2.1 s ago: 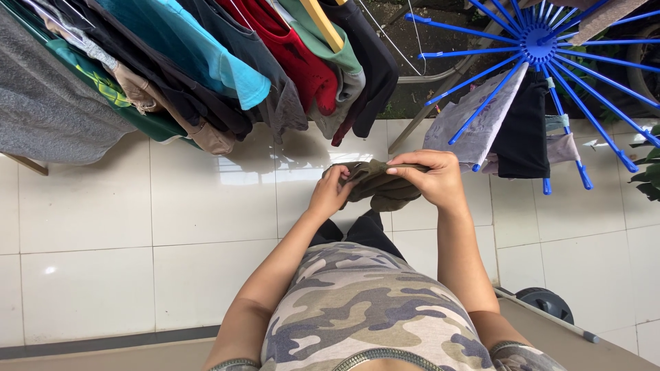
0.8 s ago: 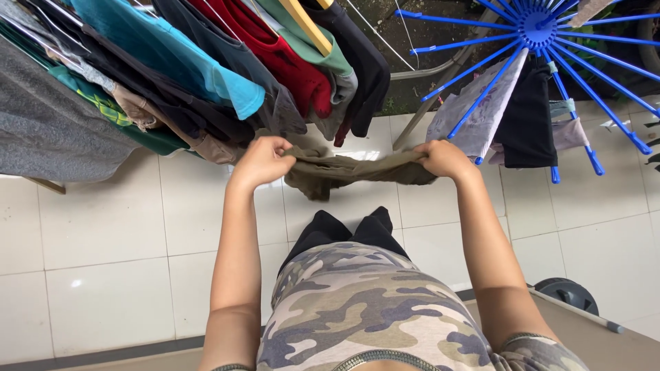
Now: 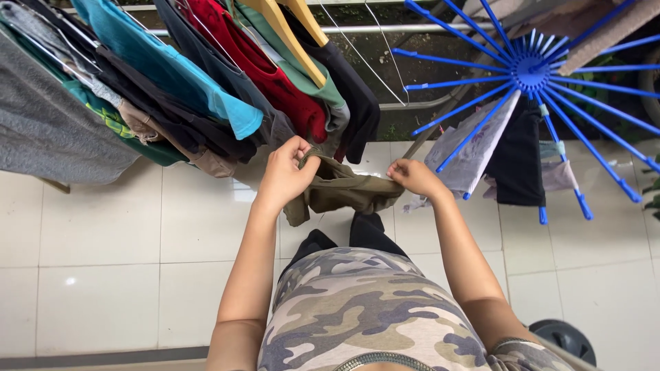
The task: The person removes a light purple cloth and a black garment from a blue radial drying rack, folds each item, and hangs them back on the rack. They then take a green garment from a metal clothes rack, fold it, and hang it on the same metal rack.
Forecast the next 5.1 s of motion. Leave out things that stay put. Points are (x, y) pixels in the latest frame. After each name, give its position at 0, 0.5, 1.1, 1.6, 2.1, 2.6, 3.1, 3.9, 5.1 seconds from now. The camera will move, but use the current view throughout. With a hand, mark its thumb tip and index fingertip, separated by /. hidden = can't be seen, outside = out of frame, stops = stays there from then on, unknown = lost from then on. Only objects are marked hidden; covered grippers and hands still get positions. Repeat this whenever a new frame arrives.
olive green shirt: (342, 189) (334, 153) (350, 168) (341, 163) (340, 178) (339, 183) (332, 187) (333, 197) (337, 183)
white wire hanger: (375, 57) (375, 57) (352, 56) (376, 51) (409, 65) (448, 88) (441, 105) (374, 137) (387, 131)
left hand: (311, 160)/(310, 160) (331, 128)/(325, 133) (336, 158)/(333, 157) (336, 158)/(330, 156) (331, 163)/(325, 162) (327, 166)/(322, 170) (322, 173)/(317, 176) (316, 172)/(317, 171) (329, 166)/(321, 177)
right hand: (389, 176)/(389, 175) (363, 48)/(370, 21) (328, 50)/(334, 28) (370, 7)/(368, 33) (466, 53)/(441, 94) (458, 79)/(456, 111) (451, 80)/(454, 108) (373, 129)/(389, 143) (394, 128)/(406, 147)

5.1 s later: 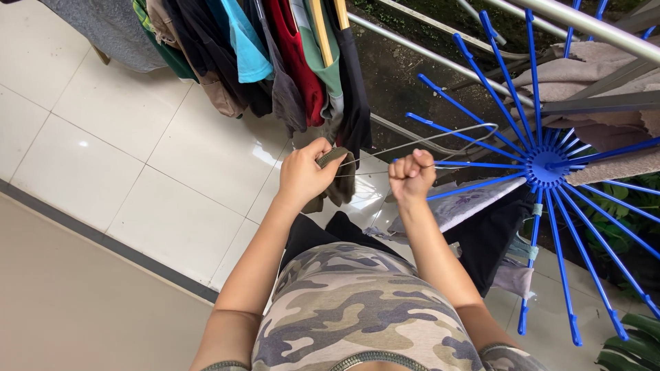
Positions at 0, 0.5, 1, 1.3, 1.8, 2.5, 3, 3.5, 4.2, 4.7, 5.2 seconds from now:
olive green shirt: (338, 177) (341, 168) (348, 177) (361, 179) (365, 175) (328, 173) (324, 160) (329, 157) (341, 172) (342, 166) (335, 159)
white wire hanger: (407, 153) (384, 173) (384, 166) (381, 167) (379, 157) (329, 154) (343, 142) (362, 141) (356, 148) (330, 144) (319, 136)
left hand: (339, 158)/(326, 165) (310, 148)/(304, 155) (312, 168)/(297, 145) (319, 172)/(321, 165) (332, 172)/(329, 170) (302, 165)/(301, 164) (258, 159)/(255, 134) (263, 145)/(257, 113) (295, 141)/(287, 146) (337, 137)/(337, 153) (325, 126)/(327, 143)
right hand: (415, 152)/(417, 175) (404, 158)/(408, 179) (415, 153)/(420, 174) (418, 152)/(425, 176) (392, 162)/(396, 153) (362, 160)/(356, 158) (386, 147)/(384, 148) (408, 153)/(405, 155) (400, 166)/(400, 165) (385, 166)/(388, 165) (413, 181)/(414, 172)

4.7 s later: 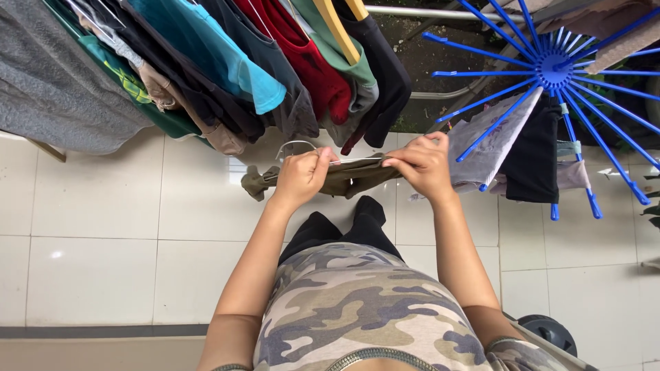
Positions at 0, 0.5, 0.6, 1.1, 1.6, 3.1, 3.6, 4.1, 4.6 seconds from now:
olive green shirt: (345, 176) (336, 171) (336, 173) (340, 175) (347, 177) (366, 174) (367, 171) (404, 174) (455, 192)
white wire hanger: (325, 161) (312, 158) (312, 158) (322, 162) (335, 164) (395, 158) (417, 154) (428, 150) (497, 155)
left hand: (330, 152)/(336, 166) (314, 147)/(322, 161) (314, 148)/(321, 163) (329, 153)/(332, 166) (348, 158)/(339, 173) (327, 163)/(334, 157) (309, 154)/(309, 134) (352, 142)/(353, 138) (425, 106)/(433, 92)
right hand: (385, 158)/(387, 156) (416, 160)/(414, 150) (419, 161)/(417, 152) (415, 158)/(413, 145) (373, 163)/(370, 162) (402, 151)/(414, 170) (429, 145)/(436, 170) (471, 170)/(468, 172) (544, 197)/(544, 189)

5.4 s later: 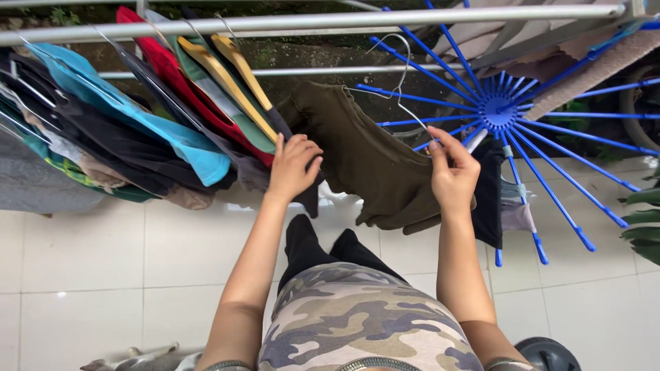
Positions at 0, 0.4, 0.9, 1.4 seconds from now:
olive green shirt: (376, 165) (361, 162) (350, 170) (335, 170)
white wire hanger: (398, 101) (365, 98) (372, 143) (378, 143)
left hand: (321, 159)/(321, 154) (315, 140)/(314, 137) (312, 133)/(309, 132) (304, 146)/(296, 148)
right hand: (431, 141)/(431, 127) (402, 133)/(396, 118) (399, 184)/(399, 172) (392, 188)/(398, 178)

